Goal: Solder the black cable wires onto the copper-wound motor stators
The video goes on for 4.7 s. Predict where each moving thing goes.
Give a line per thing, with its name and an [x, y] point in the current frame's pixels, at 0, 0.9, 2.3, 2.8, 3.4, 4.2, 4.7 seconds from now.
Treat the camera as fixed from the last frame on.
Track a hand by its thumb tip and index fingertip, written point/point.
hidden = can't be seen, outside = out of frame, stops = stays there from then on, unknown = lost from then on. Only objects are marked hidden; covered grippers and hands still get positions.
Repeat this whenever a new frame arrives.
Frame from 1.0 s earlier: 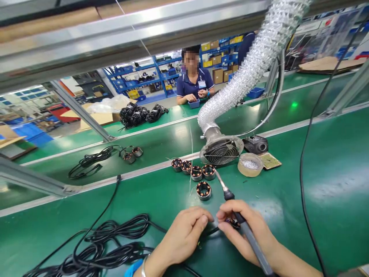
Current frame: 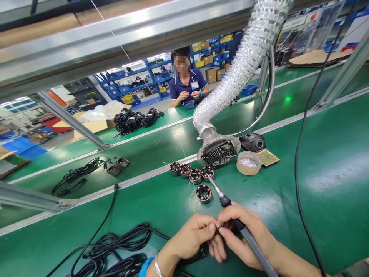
soldering iron: [242, 229] [234, 230] [241, 228] [282, 224] [236, 210] [275, 232] [272, 233]
copper-wound motor stator: [234, 225] hidden hidden [237, 211] [235, 216] [227, 214] [227, 214]
black cable: [217, 229] [209, 226] [217, 221] [215, 212] [211, 216] [211, 223] [211, 224]
thin silver solder wire: [183, 150] [181, 146] [163, 152] [167, 148] [166, 148] [162, 142] [162, 142]
left hand: [218, 221]/[220, 241] [216, 226]/[220, 229] [224, 217]/[218, 228] [216, 207]/[216, 216] [210, 210]/[210, 218] [211, 218]/[211, 227] [213, 218]/[212, 227]
right hand: [227, 228]/[222, 224] [221, 223]/[209, 225] [226, 217]/[218, 221] [252, 212]/[241, 201] [225, 205]/[215, 202] [247, 225]/[234, 215] [245, 226]/[236, 224]

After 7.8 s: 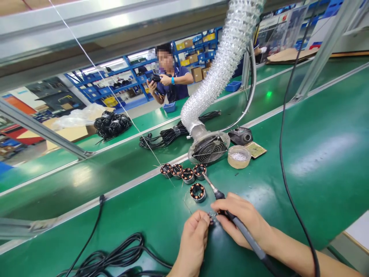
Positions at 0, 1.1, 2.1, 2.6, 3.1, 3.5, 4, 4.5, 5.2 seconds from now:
soldering iron: [236, 222] [272, 233] [235, 228] [236, 232] [242, 219] [246, 228] [282, 227] [279, 241] [284, 201]
thin silver solder wire: [138, 131] [143, 138] stops
left hand: [211, 210]/[206, 226] [212, 213]/[211, 227] [212, 216]/[212, 230] [215, 217]/[213, 232] [214, 213]/[212, 228] [215, 212]/[212, 229] [216, 213]/[214, 229] stops
right hand: [223, 213]/[213, 210] [247, 228]/[236, 229] [219, 217]/[207, 220] [223, 222]/[210, 222] [226, 213]/[221, 212] [229, 216]/[220, 212] [254, 225]/[243, 222] [254, 235]/[240, 232] [257, 187]/[250, 179]

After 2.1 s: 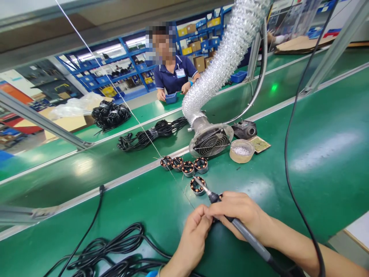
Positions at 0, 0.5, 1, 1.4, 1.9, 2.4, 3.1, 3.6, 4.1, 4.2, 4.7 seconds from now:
soldering iron: [235, 222] [236, 226] [243, 214] [247, 223] [286, 224] [282, 238] [289, 198] [280, 192] [255, 163] [256, 165] [240, 213]
black cable: [212, 219] [213, 219] [212, 213] [213, 212] [213, 213] [214, 214] [214, 213] [215, 213] [214, 214] [214, 214] [211, 211]
right hand: [219, 211]/[207, 214] [223, 216]/[211, 216] [227, 207]/[221, 206] [229, 211]/[221, 206] [256, 221]/[245, 218] [255, 231]/[242, 228] [260, 183]/[254, 175] [255, 178]/[251, 167] [245, 158]/[241, 154] [245, 158]/[241, 155] [227, 207]/[220, 209]

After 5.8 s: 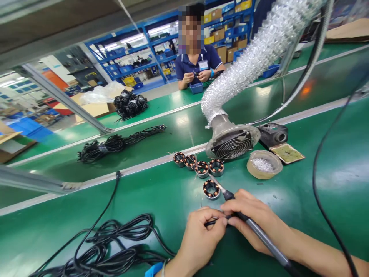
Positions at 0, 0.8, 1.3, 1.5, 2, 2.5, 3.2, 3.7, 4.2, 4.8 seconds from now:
soldering iron: [251, 223] [274, 231] [251, 222] [253, 224] [253, 226] [259, 224] [258, 226] [257, 226] [258, 222] [278, 220]
copper-wound motor stator: [212, 189] [214, 192] [237, 217] [237, 218] [238, 218] [241, 218] [240, 221] [240, 222] [243, 219] [260, 210]
black cable: [213, 222] outside stops
black cable: hidden hidden hidden hidden hidden outside [158, 262] [85, 229] [184, 214] [227, 213]
thin silver solder wire: hidden [160, 140] [172, 135] [196, 133] [191, 132] [162, 111] [103, 155] [143, 129] [184, 150] [197, 135]
left hand: [225, 217]/[230, 222] [209, 187]/[211, 185] [215, 211]/[211, 223] [223, 200]/[217, 210] [223, 216]/[219, 232] [230, 236]/[230, 239] [158, 266]/[162, 258] [74, 244]/[77, 246] [172, 220]/[178, 225] [219, 208]/[221, 212]
right hand: [233, 216]/[224, 213] [251, 229]/[244, 217] [238, 226]/[231, 211] [237, 226]/[231, 211] [238, 227]/[231, 212] [237, 225]/[234, 207] [236, 230]/[232, 208] [238, 232]/[232, 208] [240, 225]/[236, 205] [261, 217]/[254, 201]

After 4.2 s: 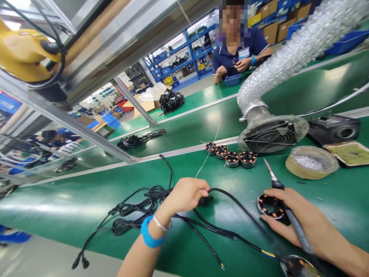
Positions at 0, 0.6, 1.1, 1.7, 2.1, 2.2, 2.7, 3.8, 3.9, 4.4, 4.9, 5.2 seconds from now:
soldering iron: [289, 213] [316, 216] [337, 213] [330, 213] [330, 224] [319, 219] [327, 206] outside outside outside outside outside
copper-wound motor stator: [271, 207] [294, 203] [315, 201] [313, 204] hidden hidden hidden [319, 194] stops
black cable: [212, 190] [253, 199] [277, 198] [282, 197] [277, 197] [273, 196] [281, 194] [276, 196] [276, 196] [276, 196] [278, 197] [279, 197]
thin silver solder wire: [216, 138] [229, 125] [221, 115] [224, 110] [224, 109] [225, 109] [217, 110] [212, 111] [212, 112] [212, 115] stops
left hand: [202, 191]/[207, 197] [246, 192]/[248, 198] [275, 195]/[267, 203] [285, 197]/[282, 207] [279, 189]/[270, 201] [282, 193]/[275, 205] [284, 192]/[272, 201] [279, 189]/[273, 198] [279, 189]/[273, 198] [278, 189]/[274, 199] [283, 190]/[275, 201] [283, 190]/[275, 201]
right hand: [267, 212]/[264, 193] [294, 211]/[287, 192] [306, 204]/[302, 187] [296, 200]/[293, 189] [293, 205]/[291, 195] [291, 202]/[282, 193] [295, 191]/[285, 186] [354, 205]/[341, 197] [353, 205]/[341, 198] [351, 207]/[337, 198] [355, 221]/[333, 205] [360, 222]/[339, 204]

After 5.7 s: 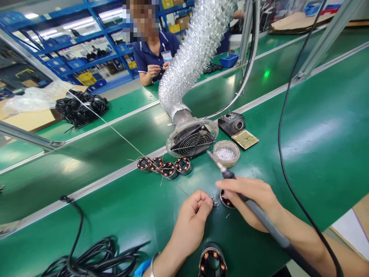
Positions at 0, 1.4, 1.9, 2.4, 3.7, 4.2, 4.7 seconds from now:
soldering iron: [254, 208] [255, 212] [293, 221] [292, 234] [294, 236] [294, 232] [241, 221]
right hand: [229, 193]/[217, 189] [232, 197]/[221, 193] [259, 213]/[247, 207] [258, 222]/[244, 217] [263, 226]/[248, 219] [260, 216]/[246, 202] [224, 203]/[212, 206]

